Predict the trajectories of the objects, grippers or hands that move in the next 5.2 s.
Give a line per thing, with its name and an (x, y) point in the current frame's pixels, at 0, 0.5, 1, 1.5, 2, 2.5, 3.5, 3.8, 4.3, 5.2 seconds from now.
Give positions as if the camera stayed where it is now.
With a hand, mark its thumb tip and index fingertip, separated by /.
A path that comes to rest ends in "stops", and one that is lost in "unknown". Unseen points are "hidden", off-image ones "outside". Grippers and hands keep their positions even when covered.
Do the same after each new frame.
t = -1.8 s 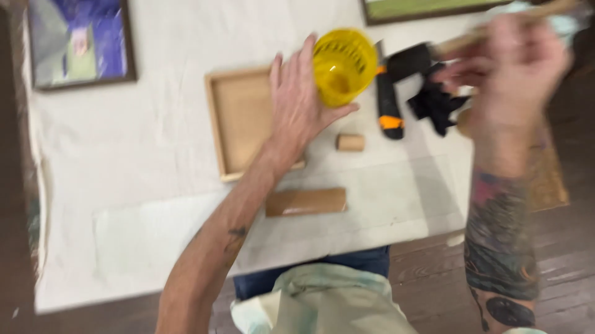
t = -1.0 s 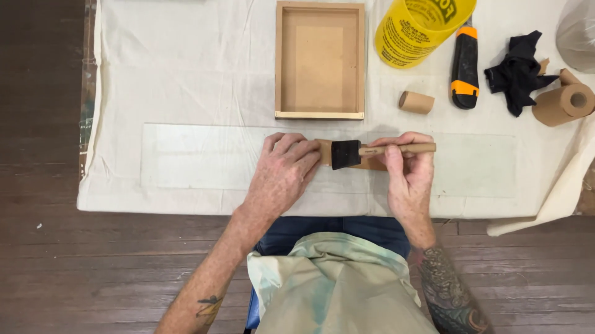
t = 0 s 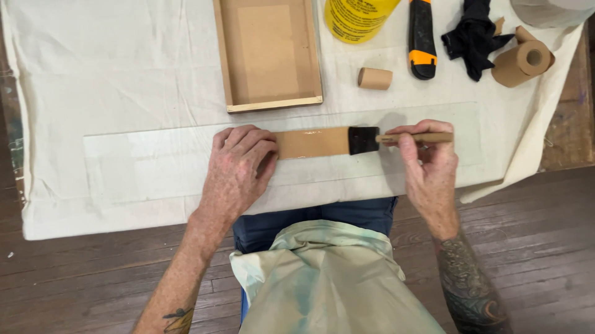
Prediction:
black foam brush with wooden handle: (394, 138) (309, 142) (378, 137) (442, 138) (266, 147) (250, 144) outside outside stops
strip of brown paper tape: (311, 143) (296, 146) (304, 143) (310, 143) (313, 143) (314, 144) (311, 147) (303, 152) (299, 155) (283, 93)
left hand: (276, 154)/(278, 150) (273, 153)/(275, 150) (272, 151)/(271, 150) (269, 160)/(275, 145) (374, 181)/(343, 159) (372, 180)/(338, 149) (317, 170)/(333, 151) (315, 177)/(309, 146) (262, 204)/(195, 126) (239, 112)/(215, 54)
right hand: (402, 133)/(412, 130) (313, 141)/(322, 134) (391, 135)/(406, 126) (464, 123)/(469, 119) (266, 143)/(277, 132) (252, 141)/(264, 129) outside (376, 141)/(373, 118) (312, 170)/(318, 162) (317, 95)/(328, 92)

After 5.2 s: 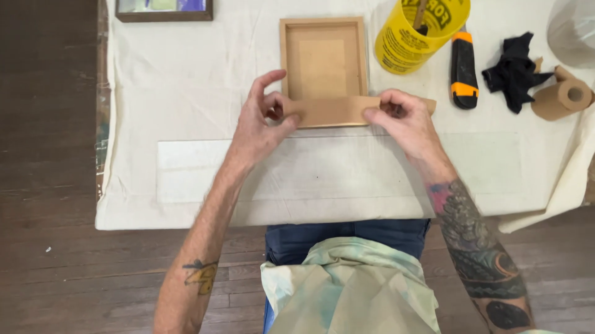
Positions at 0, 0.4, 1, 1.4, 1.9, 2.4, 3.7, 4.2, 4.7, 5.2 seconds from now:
left hand: (296, 124)/(283, 74) (294, 111)/(285, 67) (287, 113)/(288, 69) (286, 114)/(290, 71) (289, 111)/(291, 68) (290, 113)/(292, 71) (292, 119)/(293, 75) (283, 117)/(269, 82) (286, 119)/(274, 85) (284, 119)/(277, 85)
right hand: (367, 114)/(377, 111) (361, 110)/(371, 108) (360, 111)/(369, 110) (360, 112)/(370, 108) (359, 111)/(373, 112) (357, 116)/(373, 116) (359, 118)/(371, 98) (366, 119)/(381, 95) (363, 120)/(379, 100) (363, 121)/(378, 101)

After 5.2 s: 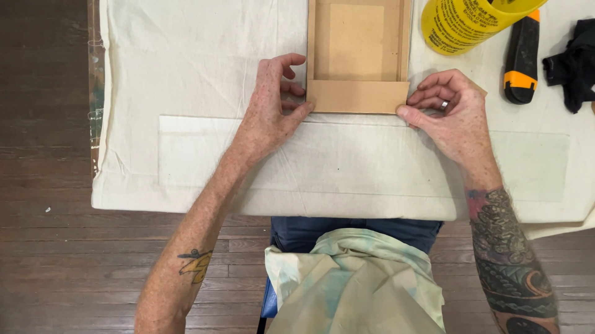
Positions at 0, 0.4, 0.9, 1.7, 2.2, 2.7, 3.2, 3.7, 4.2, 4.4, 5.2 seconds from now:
left hand: (307, 103)/(303, 62) (321, 116)/(321, 99) (333, 107)/(326, 114) (311, 111)/(309, 111) (306, 112)/(304, 113) (308, 114)/(307, 115) (308, 100)/(304, 85) (329, 59)/(318, 26) (320, 75)/(311, 46) (321, 75)/(309, 48) (316, 73)/(304, 70)
right hand: (398, 112)/(419, 90) (387, 120)/(405, 112) (369, 112)/(369, 118) (404, 117)/(409, 110) (398, 116)/(404, 110) (386, 143)/(385, 116) (418, 109)/(428, 68) (431, 79)/(441, 65) (419, 89)/(429, 81) (424, 85)/(435, 80) (425, 82)/(436, 77)

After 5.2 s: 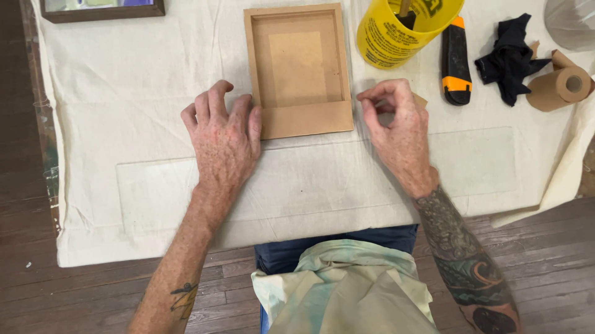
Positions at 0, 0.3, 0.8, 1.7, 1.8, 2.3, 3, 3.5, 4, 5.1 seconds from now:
black and orange utility knife: (456, 58) (456, 58) (456, 58) (456, 58) (456, 58) (456, 58) (456, 58) (456, 58) (456, 58) (370, 190)
left hand: (258, 105)/(248, 102) (244, 76)/(233, 59) (261, 64)/(242, 36) (259, 69)/(235, 40) (257, 73)/(237, 41) (236, 103)/(215, 77) (256, 103)/(235, 63) outside (292, 127)/(278, 81) (276, 146)/(262, 129)
right hand: (363, 99)/(370, 94) (355, 82)/(356, 75) (326, 46)/(310, 31) (334, 53)/(323, 34) (337, 55)/(323, 34) (288, 163)/(277, 129) (396, 159)/(415, 118) outside (429, 184)/(438, 136) (357, 192)/(370, 164)

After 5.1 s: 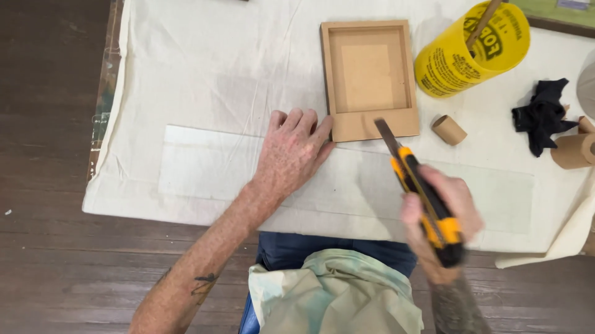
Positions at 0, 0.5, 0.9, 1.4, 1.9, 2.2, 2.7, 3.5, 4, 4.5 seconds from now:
black and orange utility knife: (424, 197) (357, 174) (348, 172) (346, 171) (345, 167) (347, 174) (352, 196) (411, 221) (411, 199) (409, 191)
left hand: (330, 142)/(325, 122) (329, 141)/(333, 122) (329, 139)/(333, 121) (329, 139)/(333, 119) (328, 142)/(333, 120) (329, 142)/(331, 121) (329, 141)/(329, 122) (389, 117)/(384, 116) (396, 132)/(423, 95) (394, 129)/(416, 94)
right hand: (413, 196)/(428, 173) (341, 171)/(357, 157) (332, 169)/(345, 152) (329, 169)/(343, 151) (328, 169)/(342, 150) (330, 175)/(343, 157) (335, 201)/(347, 182) (391, 218)/(400, 203) (403, 198)/(400, 181) (399, 191)/(400, 174)

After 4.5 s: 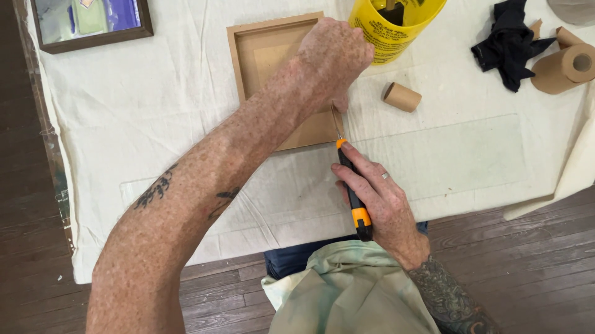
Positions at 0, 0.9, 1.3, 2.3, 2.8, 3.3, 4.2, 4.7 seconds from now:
black and orange utility knife: (351, 181) (354, 180) (350, 178) (354, 207) (357, 213) (558, 195) (442, 59) (428, 79)
left hand: (341, 107)/(353, 63) (340, 112)/(352, 62) (340, 110)/(355, 61) (338, 109)/(354, 61) (339, 115)/(344, 61) (335, 112)/(321, 81) (255, 167)/(246, 156) (254, 159)/(248, 156)
right hand: (344, 182)/(336, 166) (342, 182)/(337, 163) (337, 181)/(337, 163) (337, 212)/(343, 188) (338, 217)/(343, 192) (488, 175)/(533, 161) (427, 81)/(442, 48) (335, 136)/(331, 130)

